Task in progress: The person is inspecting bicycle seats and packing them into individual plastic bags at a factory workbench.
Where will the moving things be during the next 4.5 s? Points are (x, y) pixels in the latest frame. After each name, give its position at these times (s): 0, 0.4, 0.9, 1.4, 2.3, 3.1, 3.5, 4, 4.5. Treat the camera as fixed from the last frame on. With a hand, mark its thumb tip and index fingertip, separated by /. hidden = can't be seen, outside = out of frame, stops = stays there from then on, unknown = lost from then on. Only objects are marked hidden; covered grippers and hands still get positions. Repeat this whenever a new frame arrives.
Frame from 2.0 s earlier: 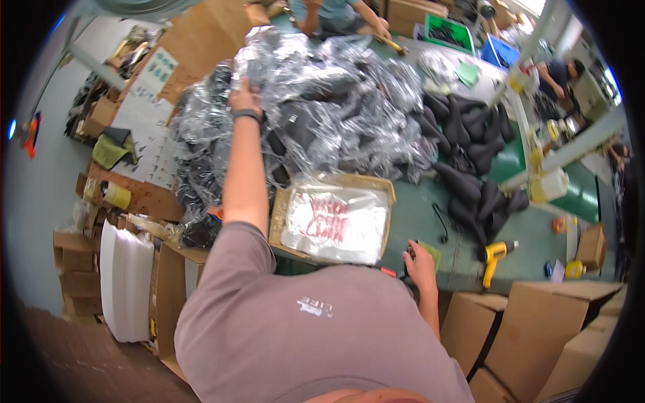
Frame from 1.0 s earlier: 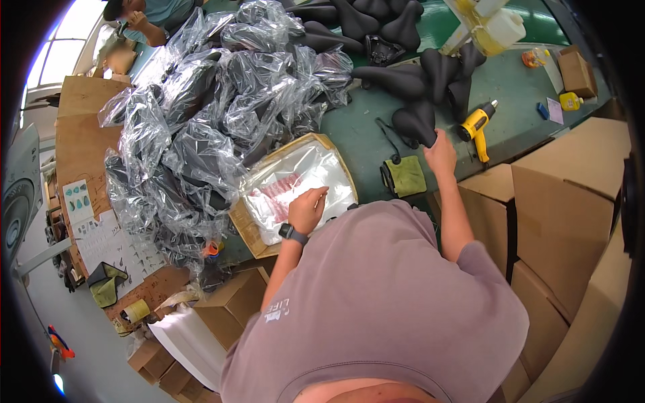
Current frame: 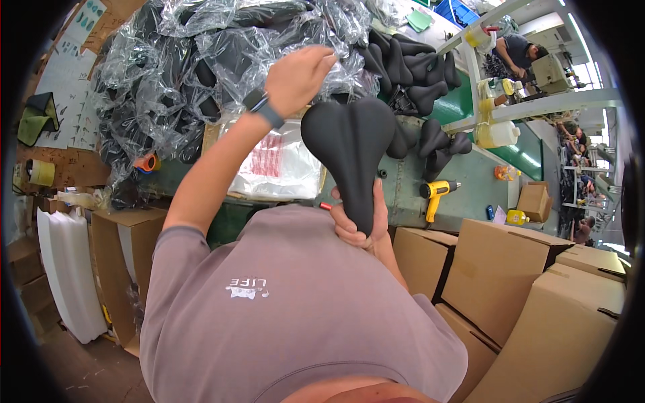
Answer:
black bicycle seat: (350, 149) (344, 153) (348, 151) (370, 154) (273, 151) outside hidden hidden hidden
black bicycle seat: (400, 139) (400, 139) (400, 139) (400, 139) (400, 139) (400, 139) (400, 139) (396, 136) (379, 133)
clear plastic bag with red print: (276, 161) (276, 161) (276, 161) (269, 153) (248, 153) outside hidden hidden hidden
left hand: (336, 66)/(330, 52) (368, 125)/(351, 93) (352, 153)/(345, 100) (315, 153)/(307, 152) (287, 170)/(287, 169) outside (242, 38)/(234, 31) (305, 183)/(308, 173) (376, 168)/(379, 164)
right hand: (381, 178)/(336, 194) (384, 177)/(336, 200) (380, 177)/(337, 194) (376, 198)/(358, 197) (311, 177)/(316, 150) (312, 177)/(313, 157) (363, 204)/(370, 197) (382, 118)/(386, 109) (395, 174)/(383, 174)

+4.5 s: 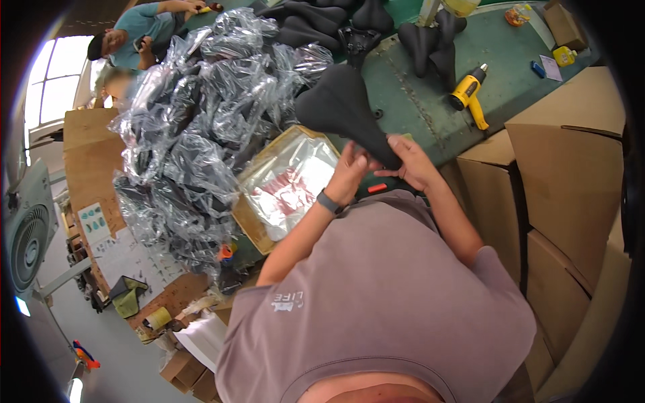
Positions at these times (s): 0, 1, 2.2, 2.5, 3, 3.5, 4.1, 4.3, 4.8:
black bicycle seat: (345, 111) (370, 152) (370, 151) (373, 146) (349, 147) (401, 159) (406, 166) (397, 167) (299, 181)
black metal roller tool: (382, 119) (389, 115) (376, 133) (377, 127) (389, 110) stops
clear plastic bag with red print: (291, 187) (291, 187) (291, 187) (291, 187) (291, 187) (291, 187) (292, 189) (294, 189) (275, 204)
left hand: (363, 156)/(370, 140) (375, 160)/(386, 164) (380, 157)/(384, 160) (380, 154)/(386, 159) (359, 173)/(358, 163) (337, 169)/(330, 171) (335, 168)/(331, 170) (333, 168)/(335, 169) (312, 191)/(313, 189)
right hand: (393, 138)/(382, 145) (388, 116)/(396, 104) (381, 134)/(380, 134) (379, 119)/(379, 119) (391, 116)/(394, 105) (406, 165)/(404, 167) (408, 173)/(416, 173) (402, 176)/(409, 172) (320, 192)/(318, 182)

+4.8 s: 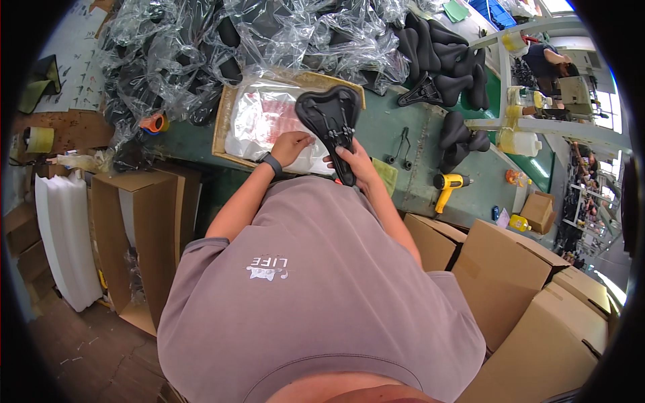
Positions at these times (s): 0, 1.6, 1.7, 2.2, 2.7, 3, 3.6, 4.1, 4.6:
black bicycle seat: (332, 124) (359, 7) outside hidden hidden hidden hidden hidden hidden
black bicycle seat: (455, 155) (455, 155) (455, 155) (455, 155) (456, 156) (441, 177) (436, 111) (381, 136) (394, 141)
clear plastic bag with red print: (277, 121) (350, 37) (336, 0) hidden hidden hidden hidden hidden hidden
left hand: (312, 141)/(310, 140) (324, 14)/(327, 19) outside (304, 134)/(311, 124) (320, 160)/(321, 138) (388, 169)/(418, 131) (392, 191)/(414, 152) (361, 52)/(356, 33) (334, 98)/(328, 105)
right hand: (336, 148)/(335, 139) (334, 147)/(342, 136) (321, 164)/(325, 150) (415, 152)/(427, 146) (453, 157)/(466, 156) (463, 178)/(458, 171) (427, 133)/(404, 121) (412, 159)/(356, 163) (403, 169)/(368, 177)

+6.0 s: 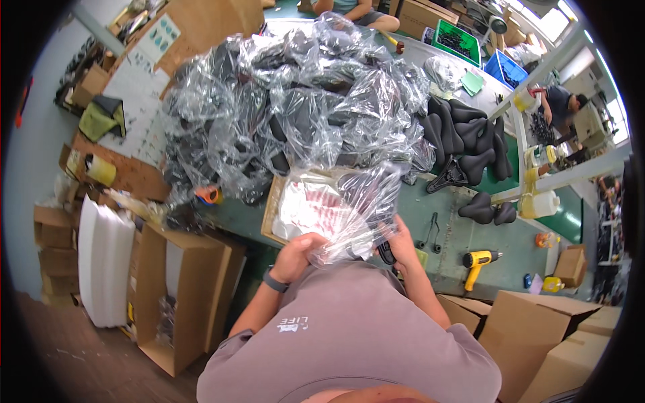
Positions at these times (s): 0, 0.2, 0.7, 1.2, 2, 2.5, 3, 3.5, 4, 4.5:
black bicycle seat: (372, 205) (371, 140) hidden hidden hidden hidden hidden hidden hidden hidden
black bicycle seat: (478, 210) (478, 210) (478, 210) (476, 204) (415, 235) (424, 226) (414, 248) (363, 228) (398, 224) (402, 237)
clear plastic bag with red print: (359, 214) (363, 147) hidden hidden hidden hidden hidden hidden hidden hidden
clear plastic bag with red print: (311, 208) (311, 208) (311, 208) (311, 208) (311, 208) (311, 208) (324, 212) (322, 211) (328, 213) (328, 213)
left hand: (311, 244)/(328, 236) (359, 187)/(353, 165) (315, 154)/(300, 143) (368, 231)/(376, 218) (436, 206)/(446, 180) (367, 227)/(360, 223) (364, 227)/(360, 224) (335, 218)/(335, 217) (393, 249)/(387, 232) (400, 242)/(403, 252)
right hand: (378, 224)/(379, 212) (369, 205)/(381, 183) (428, 230)/(439, 232) (464, 211)/(480, 214) (435, 228)/(400, 242) (414, 267)/(399, 256) (407, 263)/(407, 266) (364, 248)/(377, 232) (414, 250)/(418, 242) (428, 233)/(442, 229)

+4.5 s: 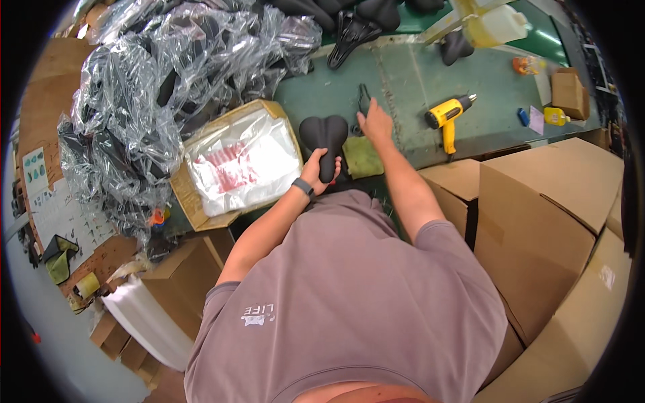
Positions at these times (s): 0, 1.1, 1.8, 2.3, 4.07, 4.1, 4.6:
black bicycle seat: (324, 141) (318, 138) (363, 123) (282, 161) hidden hidden hidden
black bicycle seat: (352, 34) (352, 34) (352, 34) (352, 34) (356, 36) (353, 36) (369, 60)
black metal roller tool: (363, 105) (326, 126) (355, 118) (375, 112) stops
left hand: (325, 148)/(337, 156) (329, 145)/(334, 152) (339, 162)/(329, 145) (246, 153)/(248, 152) (290, 185)/(284, 166) (289, 187)/(283, 168) (294, 170)/(297, 157)
right hand: (359, 115)/(376, 101) (317, 118)/(337, 113) (349, 146)/(362, 131) (310, 176)/(308, 152) (332, 61)/(361, 55) (327, 58)/(358, 53) (373, 90)/(360, 102)

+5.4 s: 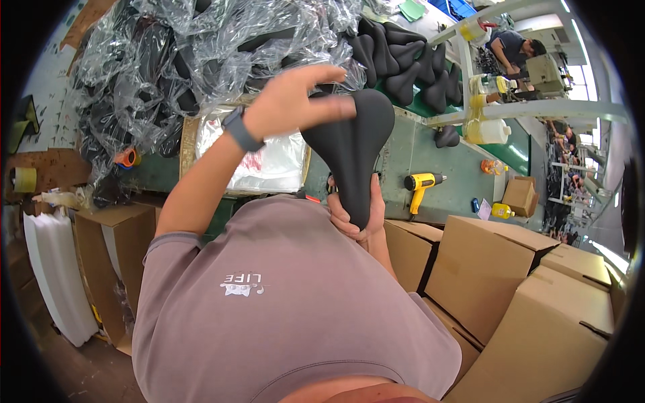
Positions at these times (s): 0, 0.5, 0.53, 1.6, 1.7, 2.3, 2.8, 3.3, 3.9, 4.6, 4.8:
black bicycle seat: (351, 143) (316, 152) (321, 153) (309, 174) (311, 175) (282, 162) (257, 167) (216, 139) (84, 29) hidden hidden
clear plastic bag with red print: (257, 161) (257, 161) (257, 161) (251, 148) (249, 146) (247, 146) (245, 148) (231, 137) (92, 23) hidden hidden
left hand: (347, 109)/(340, 77) (295, 102)/(294, 109) (296, 115)/(292, 119) (298, 161)/(293, 158) (295, 160)/(291, 159) (262, 152)/(266, 155) (249, 136)/(250, 135) (224, 186)/(224, 169) (80, 61)/(91, 52) (277, 170)/(267, 157) (277, 167)/(260, 150)
right hand: (377, 173)/(332, 181) (375, 178)/(324, 187) (370, 184)/(329, 187) (317, 193)/(323, 189) (317, 194)/(323, 192) (295, 184)/(309, 157) (285, 179)/(286, 148) (259, 163)/(266, 131) (280, 175)/(282, 155) (347, 179)/(355, 170) (365, 146)/(370, 139)

